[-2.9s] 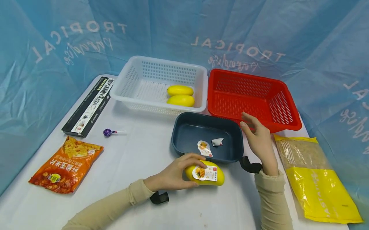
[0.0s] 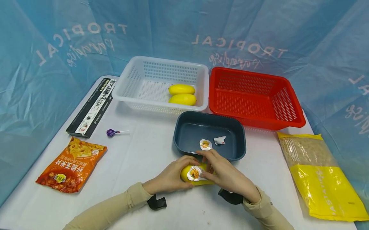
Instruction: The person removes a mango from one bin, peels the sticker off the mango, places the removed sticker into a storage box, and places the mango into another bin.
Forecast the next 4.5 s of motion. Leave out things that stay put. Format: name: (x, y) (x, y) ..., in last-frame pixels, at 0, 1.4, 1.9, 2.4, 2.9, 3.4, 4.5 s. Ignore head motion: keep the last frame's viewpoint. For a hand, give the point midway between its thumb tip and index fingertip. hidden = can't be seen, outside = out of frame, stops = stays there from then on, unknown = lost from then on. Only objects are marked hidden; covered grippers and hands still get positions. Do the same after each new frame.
white fruit sticker with orange picture: (196, 174) (225, 149) (228, 147) (225, 151) (225, 152) (224, 152) (228, 151)
right hand: (195, 163) (225, 140) (222, 135) (218, 140) (218, 143) (218, 142) (209, 144)

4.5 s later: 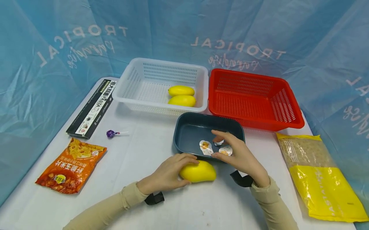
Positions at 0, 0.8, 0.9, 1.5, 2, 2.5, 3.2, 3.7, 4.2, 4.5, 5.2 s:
yellow mango: (198, 172) (196, 171) (195, 171) (192, 176) (190, 177) (187, 177) (188, 177) (188, 170) (205, 130) (207, 114) (201, 94)
left hand: (190, 172) (164, 130) (156, 121) (130, 105) (128, 100) (124, 94) stops
right hand: (208, 144) (189, 170) (188, 171) (185, 174) (180, 175) (178, 176) (183, 177) (183, 170) (200, 132) (202, 114) (196, 94)

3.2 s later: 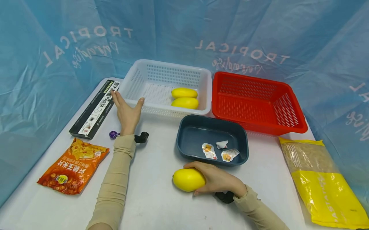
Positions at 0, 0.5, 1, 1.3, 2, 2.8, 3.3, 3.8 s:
yellow mango: (190, 180) (191, 172) (209, 133) (211, 116) (205, 97) (198, 82) (194, 78) (190, 77)
right hand: (185, 180) (186, 172) (203, 134) (206, 116) (200, 96) (194, 81) (189, 75) (185, 75)

